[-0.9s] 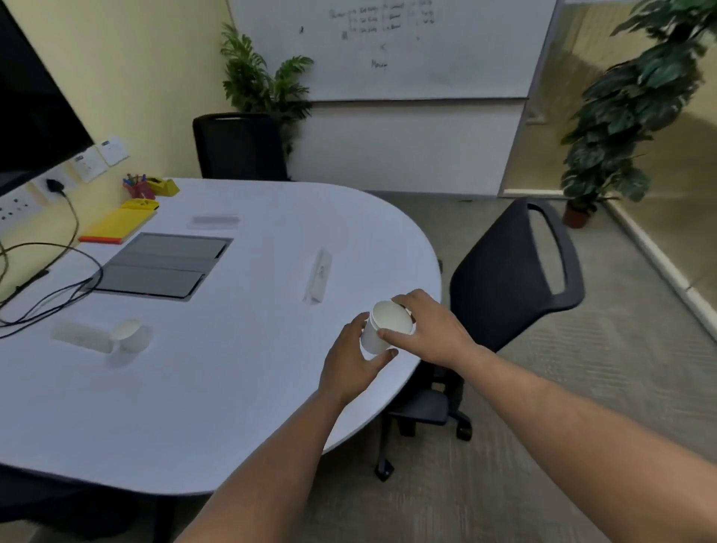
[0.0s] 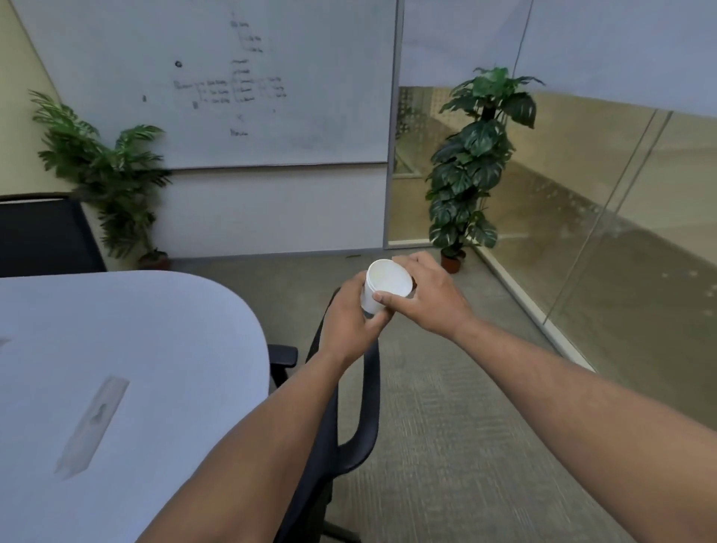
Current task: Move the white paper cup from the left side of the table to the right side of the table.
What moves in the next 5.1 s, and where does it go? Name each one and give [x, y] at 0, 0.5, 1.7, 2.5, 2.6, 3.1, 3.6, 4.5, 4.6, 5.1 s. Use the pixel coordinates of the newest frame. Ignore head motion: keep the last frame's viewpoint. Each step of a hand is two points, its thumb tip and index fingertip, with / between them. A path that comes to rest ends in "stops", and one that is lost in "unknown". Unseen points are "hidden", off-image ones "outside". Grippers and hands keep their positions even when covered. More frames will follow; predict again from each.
white paper cup: [388, 282] [407, 254] [312, 210] [219, 214] [207, 213] [134, 249] [104, 312] [111, 351] stops
white paper cup: [373, 303] [396, 268] [312, 225] [229, 228] [218, 232] [163, 270] [142, 311] [140, 316] [137, 312] [123, 294]
left hand: [395, 306]/[379, 274] [411, 270]/[398, 251] [320, 225]/[306, 218] [237, 225]/[218, 227] [227, 229]/[206, 231] [176, 265]/[152, 275] [152, 302]/[135, 319] [147, 307]/[135, 324] [144, 304]/[130, 319] [131, 287]/[111, 302]
right hand: [379, 292]/[393, 259] [404, 258]/[408, 243] [312, 208]/[310, 208] [216, 204]/[214, 206] [203, 203]/[200, 204] [132, 237]/[128, 240] [98, 298]/[99, 300] [91, 331]/[88, 340] [89, 326]/[84, 334] [111, 283]/[96, 298]

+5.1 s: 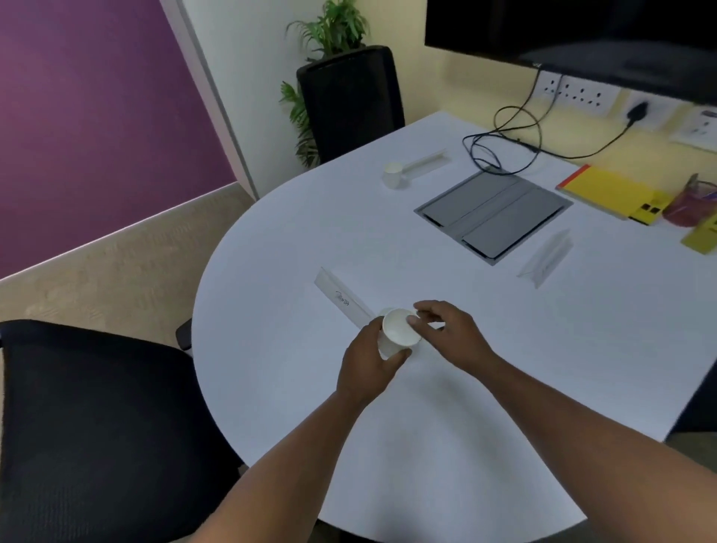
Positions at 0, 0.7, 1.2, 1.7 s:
white paper cup: [398, 333] [490, 305] [547, 288] [541, 286]
left hand: [411, 348]/[391, 316] [503, 320]/[490, 295] [520, 301]/[509, 282] [511, 305]/[500, 289]
right hand: [410, 320]/[414, 307] [484, 316]/[493, 279] [535, 295]/[551, 274] [530, 292]/[550, 273]

